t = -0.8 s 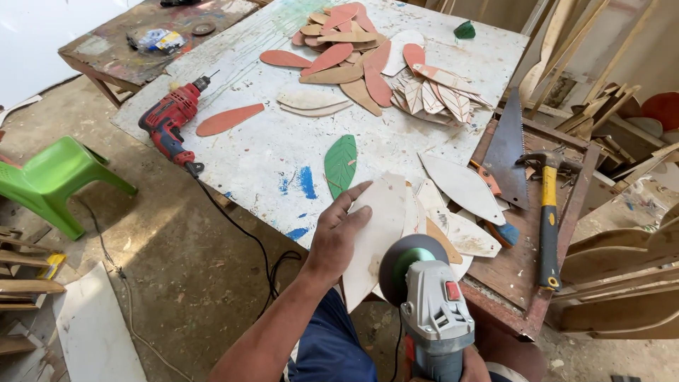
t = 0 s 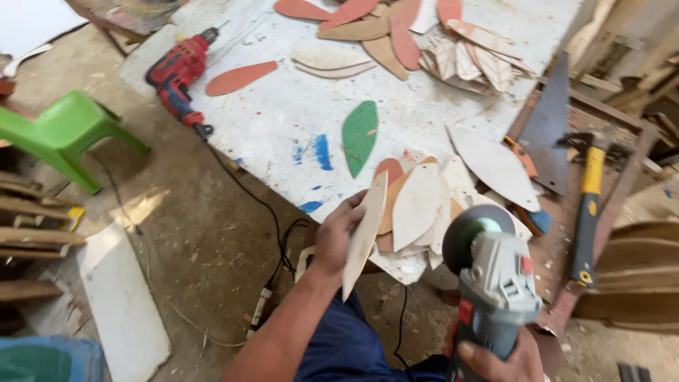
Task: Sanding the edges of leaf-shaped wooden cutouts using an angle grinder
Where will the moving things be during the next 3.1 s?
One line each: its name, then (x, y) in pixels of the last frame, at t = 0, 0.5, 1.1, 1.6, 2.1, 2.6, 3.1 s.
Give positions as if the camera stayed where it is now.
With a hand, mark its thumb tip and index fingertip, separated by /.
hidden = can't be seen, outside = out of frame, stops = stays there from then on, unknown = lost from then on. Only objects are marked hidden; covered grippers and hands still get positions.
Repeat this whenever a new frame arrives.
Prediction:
gray angle grinder: (495, 284) (438, 310) (493, 285) (500, 301) (442, 309) (467, 299) (499, 279)
white and orange leaf-shaped wooden cutout: (365, 236) (399, 235) (382, 286) (374, 209) (379, 209) (389, 246) (380, 290)
left hand: (367, 207)/(376, 194) (401, 216)/(410, 209) (399, 257)/(425, 262) (378, 205)/(381, 190) (377, 196)/(356, 162) (387, 239)/(390, 200) (377, 283)/(400, 249)
right hand: (461, 346)/(460, 305) (435, 343)/(443, 312) (466, 343)/(462, 311) (461, 360)/(460, 330) (420, 371)/(449, 318) (438, 365)/(437, 338) (473, 342)/(467, 310)

